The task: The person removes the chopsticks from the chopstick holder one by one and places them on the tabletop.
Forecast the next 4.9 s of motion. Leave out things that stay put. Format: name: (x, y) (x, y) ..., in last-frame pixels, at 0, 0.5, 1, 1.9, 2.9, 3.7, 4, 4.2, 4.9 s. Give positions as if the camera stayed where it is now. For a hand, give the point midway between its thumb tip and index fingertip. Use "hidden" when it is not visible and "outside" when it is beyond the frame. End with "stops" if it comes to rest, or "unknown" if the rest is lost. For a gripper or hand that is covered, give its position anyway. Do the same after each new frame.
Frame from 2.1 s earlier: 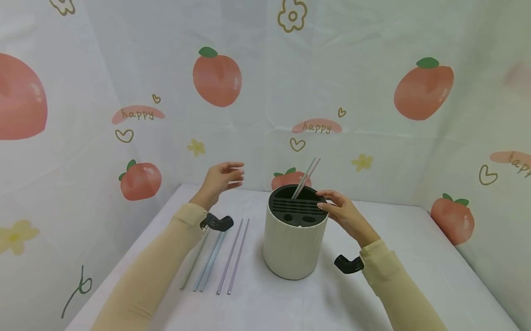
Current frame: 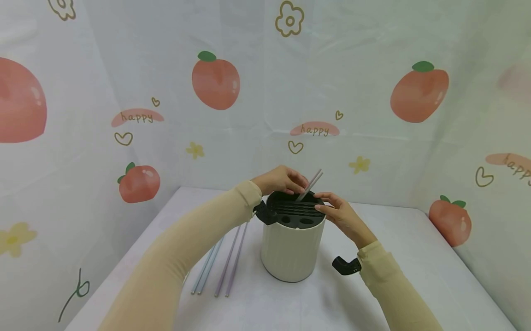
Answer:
pink chopstick: (309, 184) (308, 185) (290, 170) (183, 181) (169, 250) stops
left hand: (305, 190) (305, 190) (289, 157) (179, 153) (174, 233) (178, 237) (178, 237) (178, 236) (197, 176)

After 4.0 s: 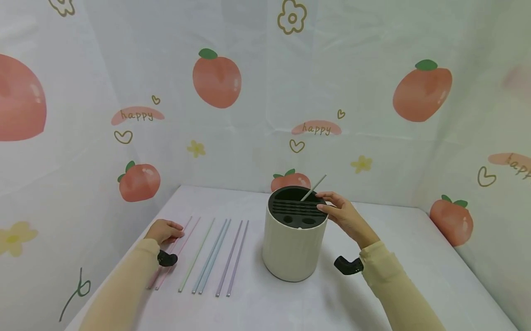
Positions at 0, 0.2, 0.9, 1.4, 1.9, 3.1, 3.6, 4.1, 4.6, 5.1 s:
pale green chopstick: (314, 188) (314, 188) (314, 188) (314, 188) (314, 188) (255, 123) (197, 206) (188, 245) (189, 253) (190, 254)
left hand: (179, 236) (179, 236) (198, 175) (281, 144) (314, 176) (249, 98) (204, 173) (196, 218) (197, 228) (198, 232)

